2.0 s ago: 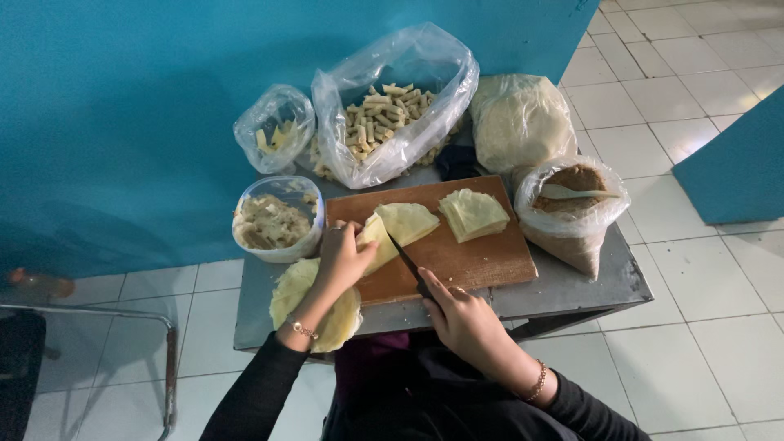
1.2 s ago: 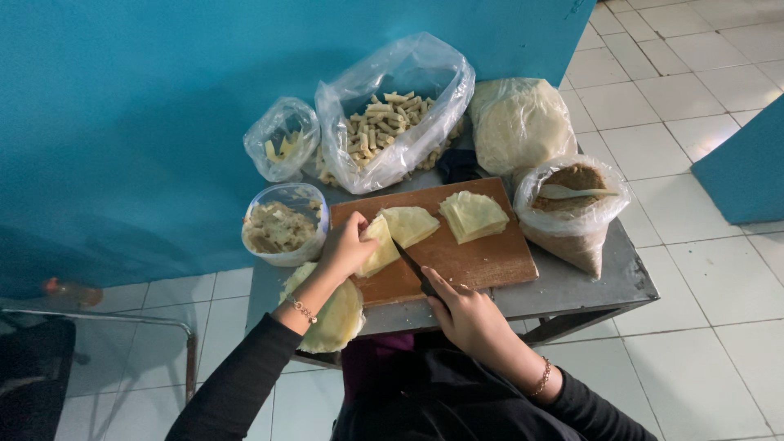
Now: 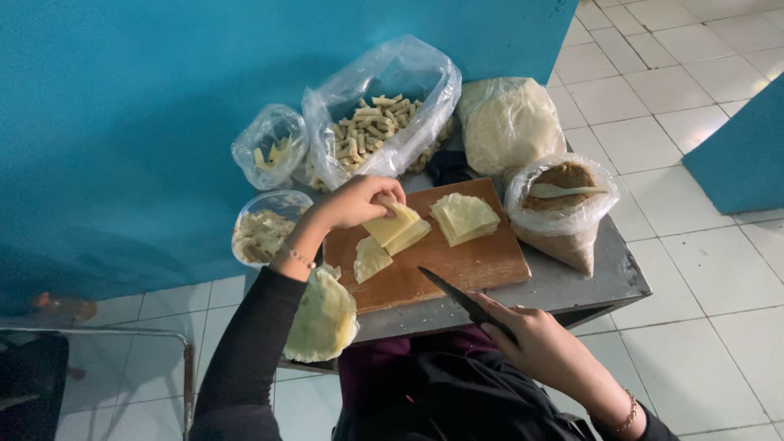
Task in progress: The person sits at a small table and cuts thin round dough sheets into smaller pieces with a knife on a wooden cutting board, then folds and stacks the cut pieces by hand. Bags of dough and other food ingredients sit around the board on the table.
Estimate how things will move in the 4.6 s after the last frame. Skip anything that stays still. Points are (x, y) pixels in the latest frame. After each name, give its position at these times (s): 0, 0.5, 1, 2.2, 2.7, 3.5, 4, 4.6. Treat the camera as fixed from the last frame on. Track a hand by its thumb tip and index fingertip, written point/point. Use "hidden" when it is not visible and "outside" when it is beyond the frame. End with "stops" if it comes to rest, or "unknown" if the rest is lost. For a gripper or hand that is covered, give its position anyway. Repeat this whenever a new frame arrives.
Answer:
black-handled knife: (463, 300) (462, 302) (461, 302) (437, 238) (448, 250) (456, 235) (493, 212) (499, 264)
thin dough wedge: (371, 258) (371, 258) (371, 258) (410, 285) (414, 285) (427, 301) (427, 284) (427, 282)
left hand: (392, 214)/(401, 205) (401, 224)/(410, 218) (403, 222)/(411, 216) (391, 281)/(393, 273) (416, 292)/(408, 273) (410, 302)/(402, 262) (400, 303)/(401, 269) (419, 289)/(417, 276)
right hand: (485, 330)/(468, 284) (488, 333)/(468, 287) (486, 334)/(467, 288) (411, 294)/(423, 276) (422, 305)/(430, 281) (442, 291)/(444, 280) (465, 263)/(467, 253) (500, 272)/(492, 245)

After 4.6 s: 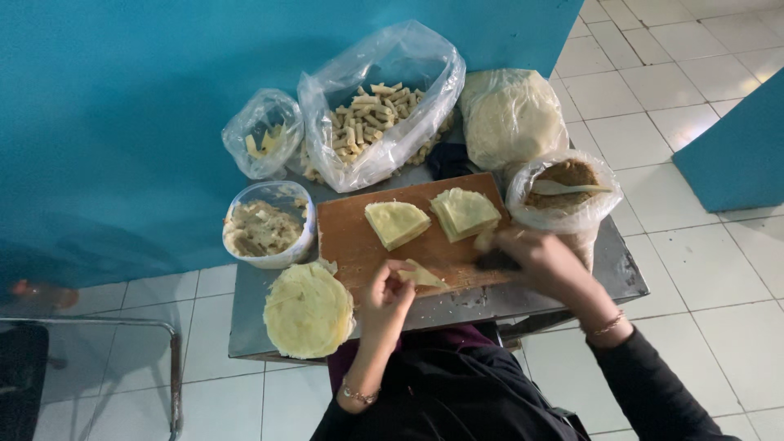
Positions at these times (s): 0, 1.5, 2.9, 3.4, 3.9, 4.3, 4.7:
black-handled knife: (496, 260) (504, 209) (519, 204) (536, 196) (536, 176) (440, 214) (416, 209)
stack of quarter-cut dough sheets: (396, 223) (405, 224) (468, 208) (468, 214) (479, 228) (390, 213) (306, 122)
stack of quarter-cut dough sheets: (403, 233) (409, 230) (470, 218) hidden hidden hidden hidden
thick stack of quarter-cut dough sheets: (464, 213) (464, 213) (464, 213) (471, 218) (483, 231) (361, 238) (281, 130)
small dough wedge: (485, 241) (485, 262) stops
left hand: (414, 283)/(413, 270) (395, 226)/(394, 206) (472, 204)/(470, 192) (473, 224)/(450, 211) (478, 241)/(463, 206) (392, 226)/(385, 187) (316, 127)/(301, 114)
right hand: (496, 268)/(490, 241) (507, 247)/(515, 232) (523, 246)/(526, 228) (535, 240)/(538, 223) (537, 217)/(543, 205) (448, 215)/(441, 188) (341, 140)/(340, 96)

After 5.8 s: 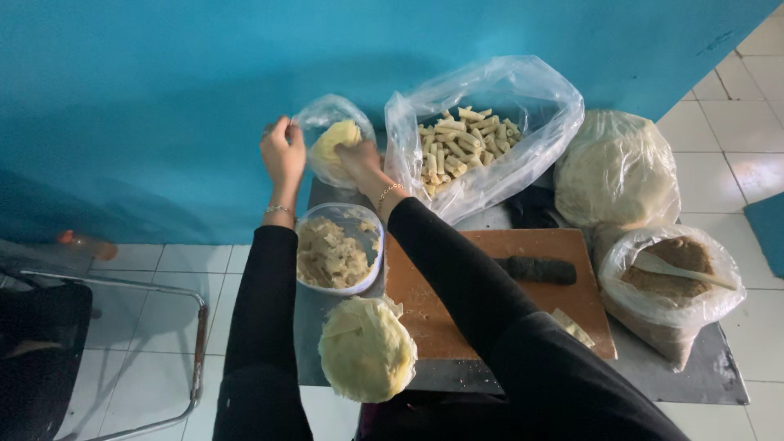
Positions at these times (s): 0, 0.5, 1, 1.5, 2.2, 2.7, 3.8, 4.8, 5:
stack of quarter-cut dough sheets: (337, 142) (335, 147) (334, 152) (347, 163) stops
stack of round dough sheets: (368, 349) (368, 349) (368, 349) (368, 349) (360, 327) (366, 338) (421, 327) (406, 321) (410, 319)
small clear plastic bag of dough pieces: (333, 135) (355, 138) (338, 146) (347, 163) stops
left hand: (296, 114)/(293, 119) (348, 138)/(343, 127) (394, 167)/(398, 158) (329, 167)/(337, 151) (341, 320)/(315, 309) (342, 316)/(338, 290) (392, 310)/(405, 290) (377, 303)/(387, 283) (378, 307)/(389, 286)
right hand: (327, 140)/(342, 144) (328, 162)/(333, 153) (345, 167)/(354, 140) (414, 275)/(393, 249) (486, 308)/(484, 292) (462, 305)/(455, 254) (450, 303)/(468, 294) (430, 309)/(445, 306) (444, 295)/(444, 293)

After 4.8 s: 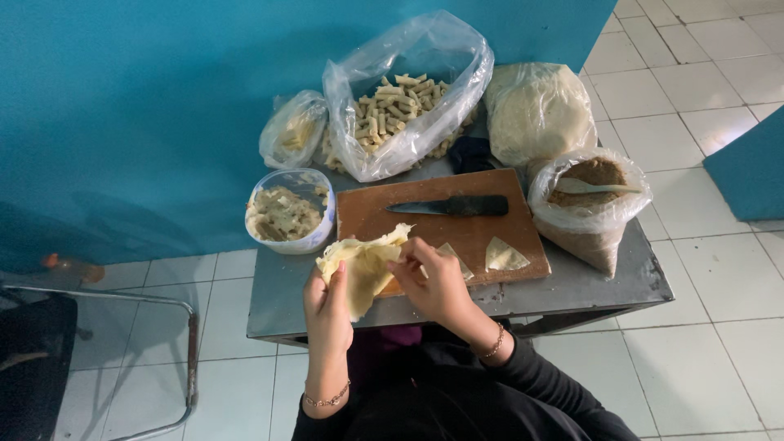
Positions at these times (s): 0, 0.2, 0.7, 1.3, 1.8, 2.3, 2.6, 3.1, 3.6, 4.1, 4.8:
black-handled knife: (451, 206) (451, 206) (451, 206) (451, 206) (451, 206) (449, 205) (465, 201) (405, 223) (392, 231) (397, 236) (394, 228)
stack of round dough sheets: (363, 269) (368, 269) (376, 275) (384, 260) (391, 234) stops
left hand: (340, 263)/(350, 246) (342, 267)/(352, 249) (349, 270)/(362, 255) (347, 245)/(359, 229) (356, 239)/(338, 210) (355, 240)/(353, 223) (341, 223)/(342, 206) (367, 218)/(378, 198) (358, 206)/(376, 197) (371, 236)/(397, 212) (359, 217)/(390, 215)
right hand: (391, 263)/(404, 258) (403, 249)/(404, 249) (417, 240)/(422, 237) (443, 221)/(414, 214) (417, 208)/(418, 199) (454, 221)/(458, 189) (469, 212)/(471, 191) (422, 246)/(419, 210) (417, 260)/(396, 223) (421, 267)/(396, 228) (420, 257)/(392, 219)

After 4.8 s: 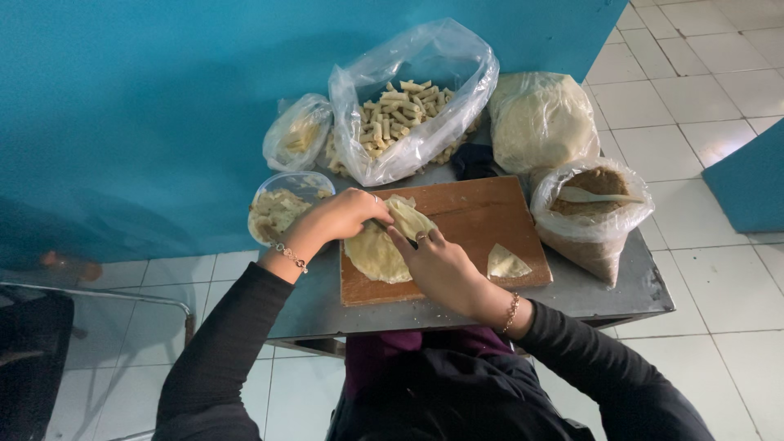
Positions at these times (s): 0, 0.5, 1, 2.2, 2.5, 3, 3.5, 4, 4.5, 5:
black-handled knife: (397, 233) (396, 234) (388, 226) (387, 226) (392, 234) (389, 235) (428, 263) (425, 261) (456, 278) (444, 267)
left hand: (361, 221)/(392, 219) (359, 223)/(391, 219) (363, 227)/(393, 217) (363, 223)/(393, 212) (364, 225)/(393, 214) (364, 222)/(395, 211) (370, 233)/(398, 213) (369, 231)/(395, 214) (368, 233)/(395, 215) (434, 290)/(431, 272)
right hand: (421, 262)/(394, 224) (421, 266)/(398, 225) (412, 251)/(386, 217) (415, 252)/(391, 217) (420, 257)/(396, 218) (433, 269)/(403, 231) (458, 285)/(426, 246) (473, 284)/(436, 250) (497, 302)/(453, 263) (477, 295)/(448, 251)

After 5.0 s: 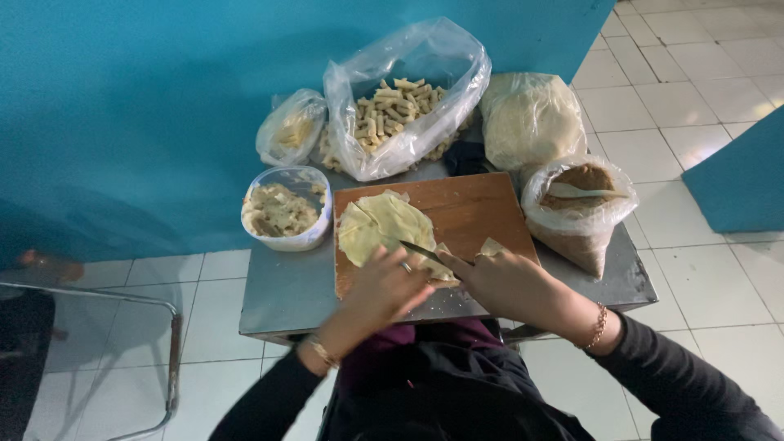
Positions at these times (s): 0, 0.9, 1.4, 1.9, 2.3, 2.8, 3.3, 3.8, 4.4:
black-handled knife: (439, 257) (441, 255) (437, 260) (462, 274) (473, 281) (449, 268) (453, 269) (449, 267) (426, 165)
thin dough wedge: (441, 269) (463, 275) (481, 261) stops
half-round dough sheets: hidden hidden hidden hidden hidden (361, 241) (336, 234) (402, 269) (407, 225)
left hand: (426, 285)/(424, 268) (482, 298)/(479, 295) (391, 258)/(408, 226) (387, 260)/(407, 233) (393, 255)/(412, 227) (391, 269)/(397, 256) (323, 221)/(324, 220) (362, 241)/(377, 241) (382, 199)/(372, 202)
right hand: (469, 290)/(440, 246) (479, 281)/(443, 244) (478, 290)/(440, 249) (510, 322)/(459, 265) (508, 329)/(470, 269) (480, 298)/(454, 259) (478, 298)/(456, 260) (442, 257)/(410, 256) (421, 217)/(433, 194)

